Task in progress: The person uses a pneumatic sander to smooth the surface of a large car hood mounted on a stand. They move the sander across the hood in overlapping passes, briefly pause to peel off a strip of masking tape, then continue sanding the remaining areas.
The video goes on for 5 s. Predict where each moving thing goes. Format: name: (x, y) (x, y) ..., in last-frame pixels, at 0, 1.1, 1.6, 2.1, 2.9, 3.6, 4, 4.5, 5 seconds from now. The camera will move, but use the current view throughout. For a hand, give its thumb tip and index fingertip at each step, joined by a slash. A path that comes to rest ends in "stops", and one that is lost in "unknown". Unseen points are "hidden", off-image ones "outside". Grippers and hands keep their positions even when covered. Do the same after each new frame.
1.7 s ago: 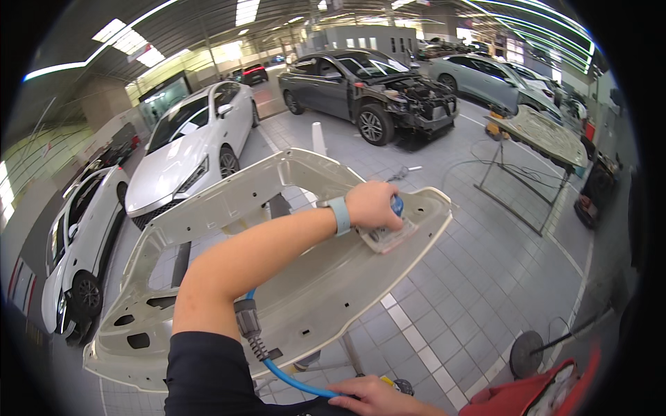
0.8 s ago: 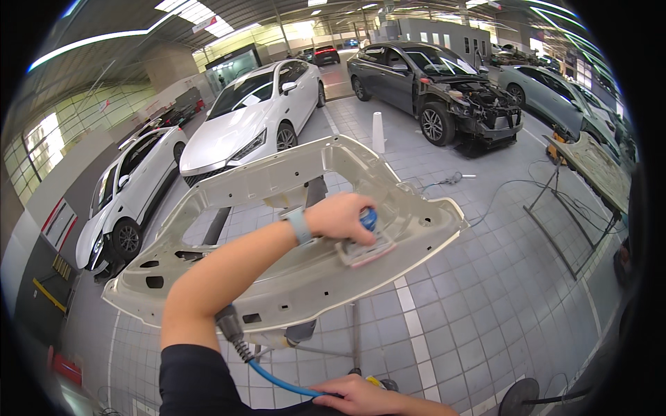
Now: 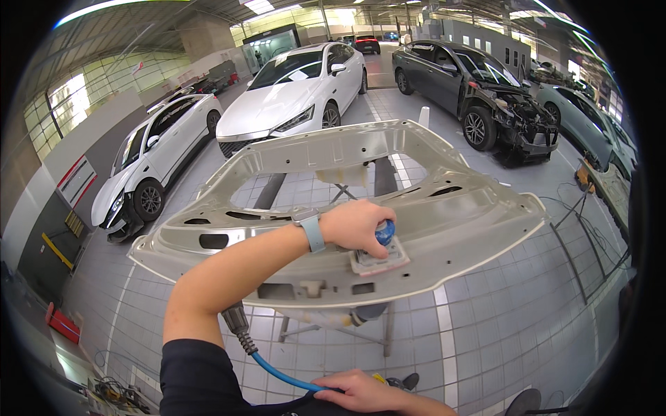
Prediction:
pneumatic sander with blue top: (380, 246) (351, 259) (253, 263) (192, 255) (276, 263) (163, 240) (184, 241) (176, 237) (231, 244)
blue air hose: (286, 379) (232, 350) (184, 338) (148, 320) (169, 316) (124, 298) (127, 292) (134, 294) (154, 304)
left hand: (383, 256)/(386, 226) (343, 265)/(358, 240) (249, 270)/(266, 248) (188, 261)/(202, 243) (271, 271)/(289, 247) (159, 246)/(173, 232) (182, 241)/(196, 237) (176, 239)/(188, 236) (233, 245)/(248, 240)
right hand: (317, 395)/(307, 385) (257, 371)/(253, 362) (204, 356)/(205, 349) (161, 336)/(163, 330) (176, 342)/(179, 333) (132, 311)/(135, 307) (131, 307)/(135, 302) (140, 311)/(145, 305) (160, 325)/(165, 317)

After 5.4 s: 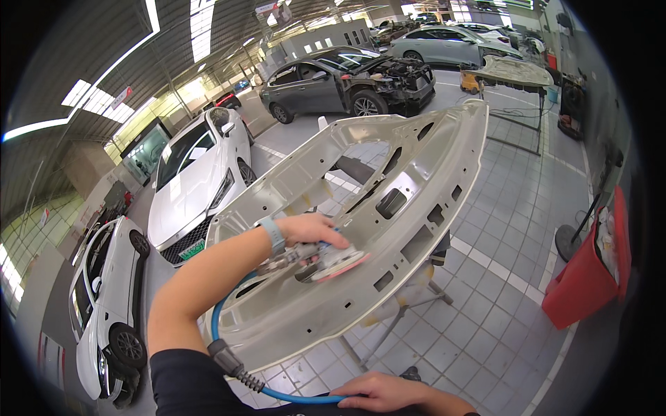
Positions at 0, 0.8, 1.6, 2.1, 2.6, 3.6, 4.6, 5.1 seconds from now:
pneumatic sander with blue top: (331, 258) (358, 239) (412, 182) (434, 161) (451, 131) (456, 133) (458, 121) (448, 123)
blue air hose: (300, 399) (294, 385) (418, 322) (451, 273) (483, 240) (497, 211) (492, 202) (486, 196)
left hand: (347, 246)/(341, 244) (374, 228)/(366, 227) (427, 169)/(413, 173) (444, 149)/(431, 155) (459, 119)/(449, 127) (463, 127)/(444, 127) (464, 124)/(451, 114) (451, 129)/(443, 114)
right hand: (342, 405)/(327, 395) (349, 400)/(340, 391) (455, 324)/(442, 320) (477, 267)/(465, 266) (501, 235)/(494, 234) (510, 201)/(499, 204) (506, 196)/(495, 198) (501, 192)/(490, 193)

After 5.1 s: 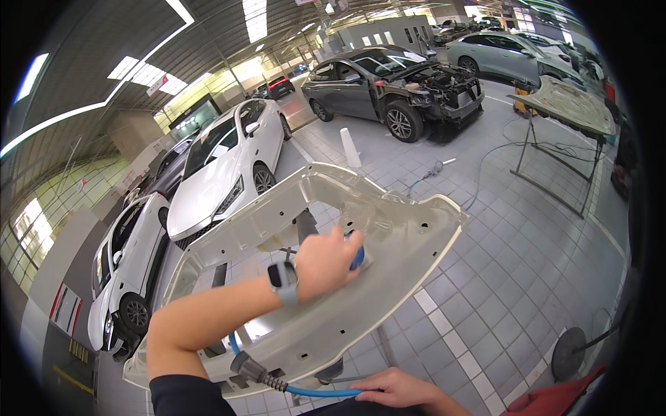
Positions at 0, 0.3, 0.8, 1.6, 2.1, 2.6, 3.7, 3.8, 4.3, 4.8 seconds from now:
pneumatic sander with blue top: (352, 258) (303, 301) (367, 232) (262, 325) (274, 308) (361, 240) (283, 313) (301, 301) (303, 294) (253, 322)
blue air hose: (323, 393) (290, 404) (299, 389) outside (256, 412) (290, 389) (263, 412) (267, 406) (249, 387) (214, 406)
left hand: (354, 269)/(352, 239) (306, 314)/(306, 285) (366, 249)/(367, 220) (261, 344)/(261, 319) (274, 324)/(274, 297) (363, 246)/(358, 219) (280, 330)/(285, 305) (295, 317)/(305, 291) (291, 312)/(312, 289) (248, 337)/(256, 328)
right hand: (359, 397)/(346, 386) (327, 405)/(315, 396) (337, 399)/(324, 387) outside/(271, 411) (292, 415)/(282, 405) (325, 403)/(314, 391) outside/(287, 408) outside/(289, 405) (280, 405)/(269, 390) outside/(235, 410)

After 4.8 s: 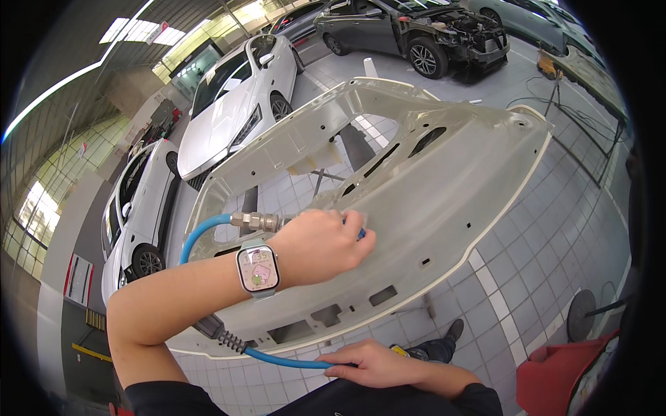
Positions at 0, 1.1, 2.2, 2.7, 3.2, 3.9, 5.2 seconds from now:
pneumatic sander with blue top: (349, 227) (296, 270) (298, 240) (241, 272) (274, 252) (235, 277) (242, 297)
blue air hose: (286, 362) (307, 390) (289, 394) (234, 380) (234, 370) (238, 385) (244, 400)
left hand: (341, 250)/(355, 234) (298, 298)/(304, 265) (302, 257)/(300, 218) (245, 287)/(243, 254) (273, 265)/(273, 232) (242, 290)/(236, 260) (246, 313)/(243, 290)
right hand: (328, 375)/(316, 361) (348, 384)/(334, 378) (332, 393)/(317, 385) (262, 387)/(255, 376) (260, 384)/(255, 371) (269, 391)/(263, 380) (276, 404)/(268, 396)

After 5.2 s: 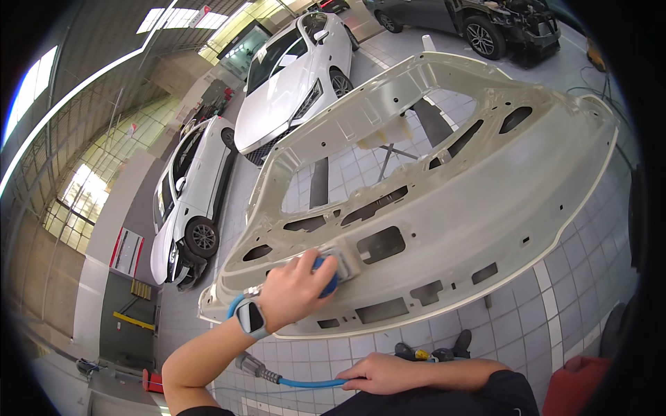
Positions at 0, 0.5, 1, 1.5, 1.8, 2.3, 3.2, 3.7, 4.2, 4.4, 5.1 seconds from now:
pneumatic sander with blue top: (328, 271) (333, 263) (300, 276) (296, 259) (319, 253) (296, 244) (272, 264) (304, 262) (292, 278) (278, 282) (234, 285)
blue air hose: (310, 385) (266, 364) (245, 356) (250, 361) (254, 358) (249, 359) (225, 338) (234, 337) (232, 346) (231, 351) (211, 343)
left hand: (329, 289)/(331, 264) (331, 276)/(333, 252) (298, 287)/(303, 267) (300, 272)/(301, 244) (314, 267)/(319, 241) (295, 257)/(298, 226) (270, 272)/(269, 252) (303, 271)/(305, 248) (288, 287)/(292, 269) (275, 291)/(278, 275) (234, 293)/(232, 281)
right hand: (346, 390)/(336, 381) (292, 377)/(289, 365) (266, 372)/(265, 361) (275, 375)/(272, 364) (278, 374)/(275, 363) (274, 375)/(270, 363) (239, 356)/(241, 346) (248, 356)/(251, 344) (250, 362)/(252, 353) (249, 366)/(251, 357) (227, 354)/(227, 347)

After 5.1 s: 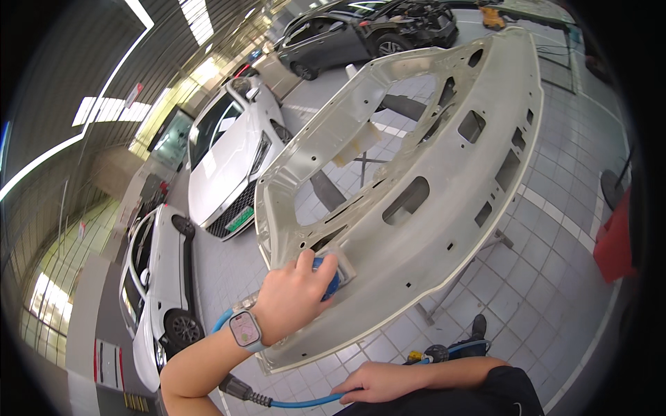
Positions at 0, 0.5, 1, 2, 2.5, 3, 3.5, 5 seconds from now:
pneumatic sander with blue top: (328, 275) (378, 234) (328, 270) (279, 279) (347, 255) (377, 249) (282, 292) (266, 308)
blue air hose: (306, 404) (273, 384) (243, 396) (213, 337) (215, 315) (231, 285) (241, 285) (247, 353)
left hand: (326, 294)/(327, 264) (372, 250)/(376, 218) (325, 285)/(332, 255) (282, 291)/(281, 274) (338, 264)/(354, 242) (370, 259)/(390, 233) (277, 299)/(289, 287) (263, 318)/(275, 295)
right hand: (344, 403)/(333, 397) (306, 402)/(298, 388) (283, 413)/(280, 409) (226, 357)/(231, 356) (225, 344)/(226, 333) (228, 307)/(232, 296) (242, 308)/(248, 297) (262, 372)/(263, 361)

